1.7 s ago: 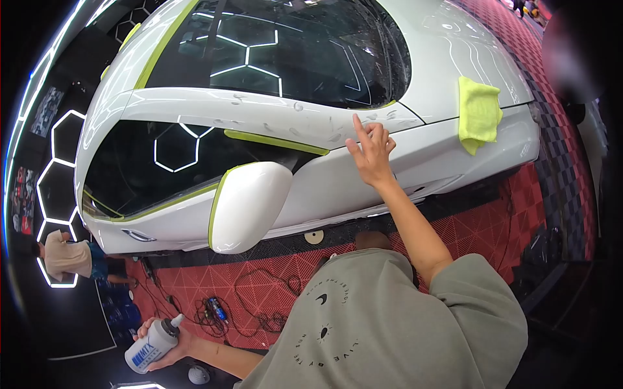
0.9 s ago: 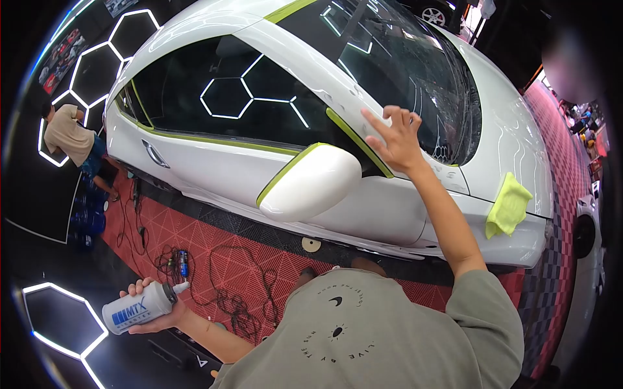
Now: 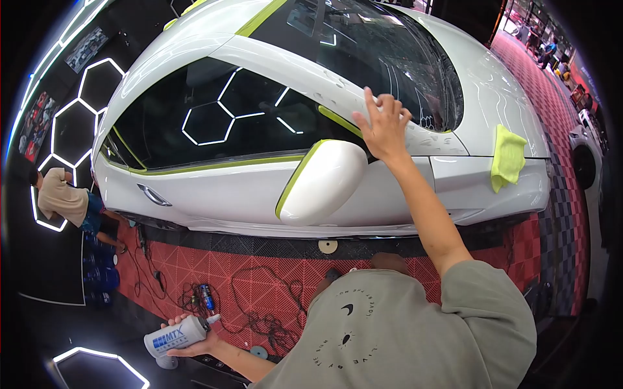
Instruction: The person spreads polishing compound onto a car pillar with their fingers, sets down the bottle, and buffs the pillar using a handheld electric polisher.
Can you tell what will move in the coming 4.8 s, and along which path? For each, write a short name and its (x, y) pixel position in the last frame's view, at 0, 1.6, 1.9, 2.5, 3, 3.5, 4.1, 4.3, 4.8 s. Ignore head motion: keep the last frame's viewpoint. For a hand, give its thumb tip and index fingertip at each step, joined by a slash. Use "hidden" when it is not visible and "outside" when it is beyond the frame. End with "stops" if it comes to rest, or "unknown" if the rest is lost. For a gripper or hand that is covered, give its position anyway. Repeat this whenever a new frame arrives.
white MTX polishing compound bottle: (177, 336) hidden (354, 283) (447, 281) (434, 284) stops
black handheld polisher with blue pad: hidden hidden hidden (374, 332) (374, 332) (374, 332) (419, 342) (471, 328) (486, 269)

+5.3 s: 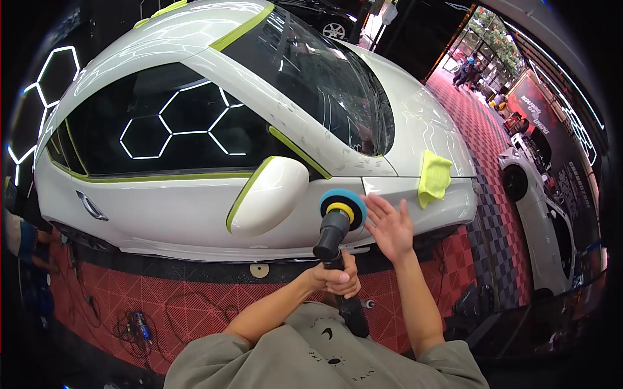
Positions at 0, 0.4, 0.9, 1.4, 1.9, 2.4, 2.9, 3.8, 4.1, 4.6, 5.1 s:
black handheld polisher with blue pad: (338, 267) (372, 244) (449, 202) (457, 197) (445, 189) (431, 167) (439, 164) (416, 178) (415, 171) (415, 176) (393, 178)
left hand: (346, 276)/(330, 278) (374, 218)/(364, 238) (442, 163)/(444, 177) (453, 161)/(454, 174) (436, 155)/(441, 168) (421, 144)/(430, 159) (428, 140)/(435, 155) (402, 159)/(413, 174) (397, 154)/(410, 167) (396, 161)/(410, 173) (372, 167)/(388, 175)
right hand: (405, 200)/(370, 200) (402, 254)/(375, 245) (450, 222)/(443, 212) (458, 213)/(451, 206) (448, 206)/(439, 197) (429, 211)/(414, 201) (443, 193)/(438, 190) (409, 222)/(413, 220) (414, 216)/(417, 214) (415, 219)/(417, 216) (402, 216)/(403, 209)

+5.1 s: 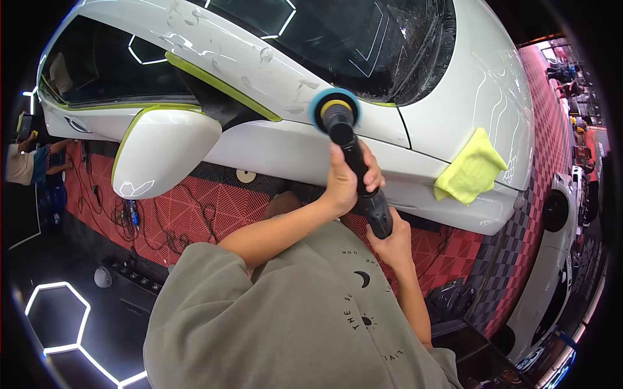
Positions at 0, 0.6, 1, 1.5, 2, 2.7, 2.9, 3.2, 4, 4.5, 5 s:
black handheld polisher with blue pad: (360, 177) (403, 186) (428, 184) (361, 147) (266, 70) (276, 78) (328, 121) (373, 157) (422, 173) (349, 162) (297, 136)
left hand: (323, 139)/(366, 158) (374, 154)/(407, 173) (411, 142)/(434, 167) (310, 104)/(358, 125) (175, 26)/(245, 27) (181, 70)/(248, 54) (250, 114)/(313, 107) (314, 144)/(365, 143) (387, 155)/(422, 164) (287, 163)/(337, 157) (228, 141)/(273, 133)
right hand: (371, 224)/(380, 214) (408, 230)/(416, 219) (418, 232)/(425, 224) (368, 209)/(378, 199) (304, 148)/(315, 140) (335, 144)/(343, 128) (378, 171)/(387, 161) (408, 194)/(414, 184) (437, 214)/(445, 207) (401, 196)/(401, 175) (367, 183)/(366, 158)

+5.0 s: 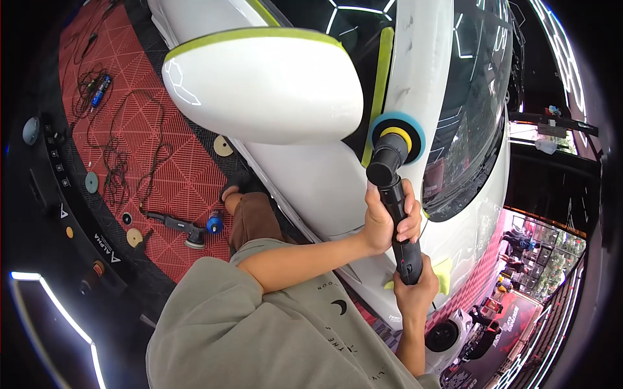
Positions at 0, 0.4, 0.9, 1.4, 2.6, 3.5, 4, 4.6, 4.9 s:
black handheld polisher with blue pad: (397, 211) (423, 151) (469, 106) (407, 232) (428, 267) (488, 122) (441, 216) (432, 278) (439, 259)
left hand: (360, 169)/(405, 205) (380, 76)/(435, 134) (420, 21)/(478, 88) (383, 203)/(419, 222) (427, 249)/(438, 259) (469, 35)/(500, 90) (440, 182)/(456, 205) (437, 257)/(441, 268) (448, 232)/(450, 246)
right hand: (399, 270)/(414, 255) (414, 243)/(432, 224) (447, 206)/(462, 197) (415, 275)/(424, 258) (410, 301)/(416, 294) (466, 196)/(475, 186) (422, 262)/(432, 258) (413, 311)/(418, 303) (413, 299)/(420, 292)

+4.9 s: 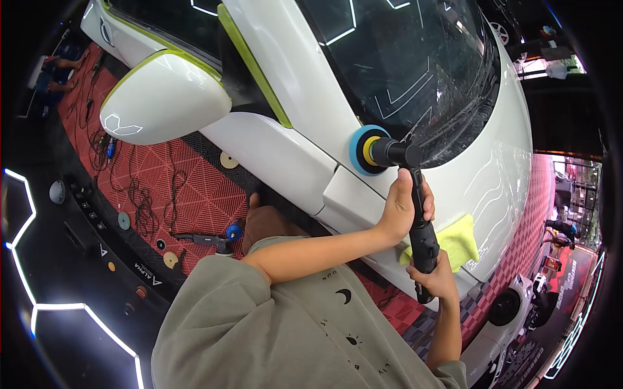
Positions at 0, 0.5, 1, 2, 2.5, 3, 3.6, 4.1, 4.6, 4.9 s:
black handheld polisher with blue pad: (420, 209) (371, 101) outside (406, 235) (413, 258) (397, 248) (383, 239) (309, 193) (283, 129) (252, 64)
left hand: (399, 165)/(423, 186) (306, 17)/(367, 56) unknown
right hand: (408, 270)/(416, 260) (363, 203)/(374, 195) (301, 64)/(319, 54) (378, 289)/(387, 285) (383, 302)/(392, 299) (380, 292)/(389, 286) (381, 286)/(392, 277) (350, 252)/(360, 226) (329, 214)/(342, 185) (313, 166)/(324, 132)

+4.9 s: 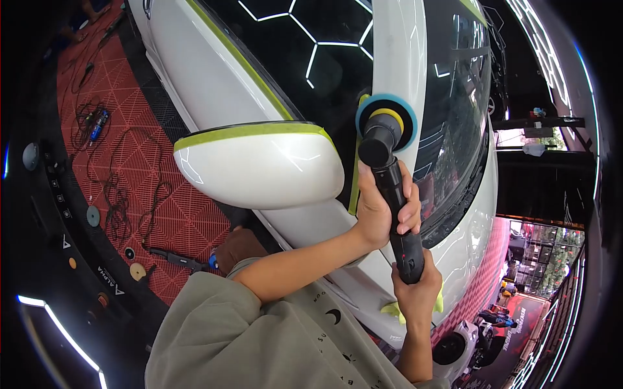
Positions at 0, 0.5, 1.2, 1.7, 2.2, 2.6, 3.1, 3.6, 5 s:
black handheld polisher with blue pad: (396, 196) (438, 150) (423, 272) (417, 283) (414, 293) (417, 302) (412, 305) (395, 298) (368, 274)
left hand: (351, 151)/(404, 187) (393, 84)/(447, 132) (431, 240)/(437, 257) (426, 256)/(429, 270) (423, 267)/(425, 281) (426, 279)/(427, 292) (422, 283)/(422, 296) (395, 286)/(405, 295) (346, 253)/(376, 271)
right hand: (397, 269)/(412, 250) (424, 230)/(440, 220) (391, 313)/(417, 295) (387, 321)/(415, 300) (389, 324)/(416, 300) (388, 333)/(399, 318) (382, 336)/(393, 323) (377, 328)/(394, 312) (373, 314)/(389, 291)

